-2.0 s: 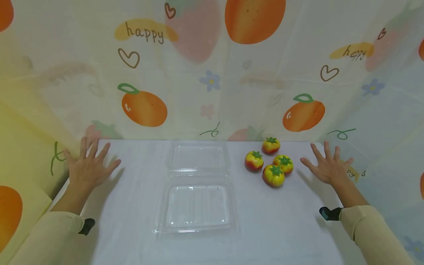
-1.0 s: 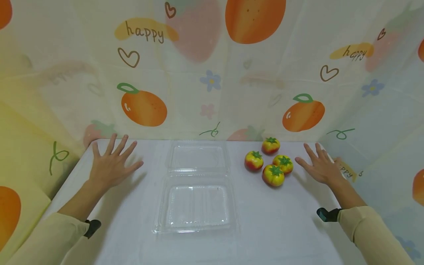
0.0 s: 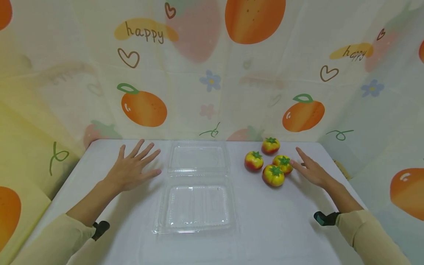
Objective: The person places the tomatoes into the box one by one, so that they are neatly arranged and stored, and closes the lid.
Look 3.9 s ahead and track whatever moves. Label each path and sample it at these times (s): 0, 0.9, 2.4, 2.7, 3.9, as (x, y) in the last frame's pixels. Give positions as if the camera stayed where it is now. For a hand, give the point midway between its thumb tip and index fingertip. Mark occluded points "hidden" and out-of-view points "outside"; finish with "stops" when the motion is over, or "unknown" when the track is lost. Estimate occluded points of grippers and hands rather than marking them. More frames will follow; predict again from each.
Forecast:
yellow-red tomato with green stem: (283, 164) (283, 164) (284, 162) (286, 160) (260, 153)
left hand: (156, 160) (163, 170) stops
right hand: (288, 154) (282, 159) (279, 159) (282, 157) (254, 151)

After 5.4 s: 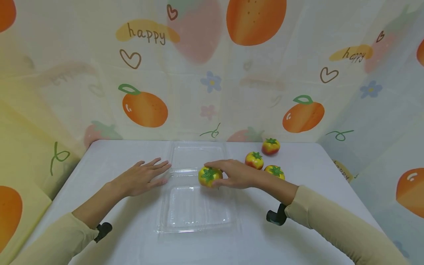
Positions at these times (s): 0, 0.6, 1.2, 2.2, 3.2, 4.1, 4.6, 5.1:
yellow-red tomato with green stem: (209, 177) (196, 184) (186, 191) (182, 192) (188, 192) stops
right hand: (205, 175) (190, 182) (179, 189) (178, 190) (203, 182) (256, 172) (275, 166) (272, 172)

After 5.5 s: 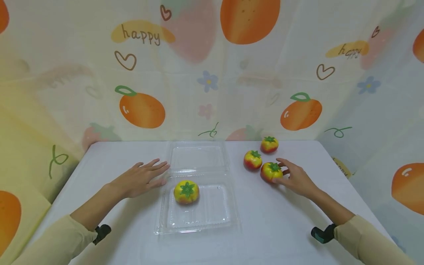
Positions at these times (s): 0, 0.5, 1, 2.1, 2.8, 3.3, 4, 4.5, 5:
yellow-red tomato with green stem: (271, 173) (270, 174) (270, 174) (240, 182) (227, 190) (215, 205) (198, 213) (188, 215) (180, 216)
right hand: (270, 170) (268, 172) (268, 173) (237, 181) (225, 189) (212, 204) (194, 211) (185, 213) (177, 214)

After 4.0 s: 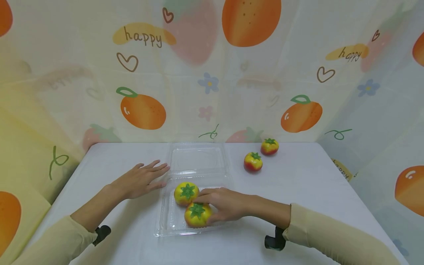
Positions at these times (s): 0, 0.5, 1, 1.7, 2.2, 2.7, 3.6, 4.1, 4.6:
yellow-red tomato with green stem: (198, 215) (188, 216) (180, 217) (177, 217) (183, 216) stops
right hand: (195, 212) (185, 215) (178, 216) (175, 216) (182, 213) (210, 180) (251, 148) (251, 157) (248, 160)

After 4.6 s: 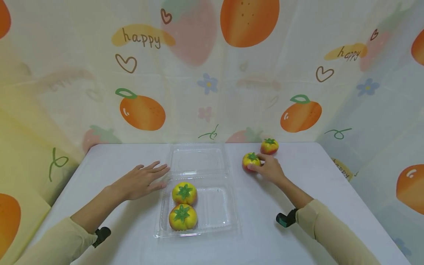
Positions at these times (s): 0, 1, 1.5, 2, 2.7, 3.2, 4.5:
yellow-red tomato with green stem: (251, 163) (249, 164) (250, 167) (238, 171) (221, 184) (218, 187) (216, 190)
right hand: (248, 161) (246, 163) (246, 166) (234, 170) (217, 183) (214, 186) (212, 188)

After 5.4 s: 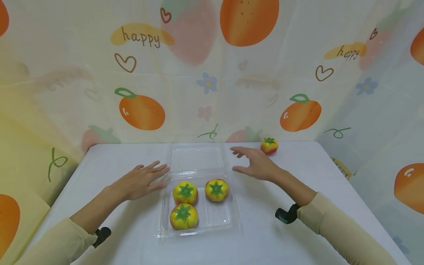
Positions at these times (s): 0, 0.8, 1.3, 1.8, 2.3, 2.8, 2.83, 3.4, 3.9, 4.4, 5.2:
yellow-red tomato with green stem: (269, 146) (269, 146) (269, 145) (269, 145) (269, 146) (271, 148) (271, 149) (263, 154) (252, 159) (243, 166) (227, 192)
right hand: (228, 160) (266, 141) (266, 144) (265, 147) (265, 147) (268, 148) (268, 148) (260, 154) (251, 159) (241, 166) (226, 189)

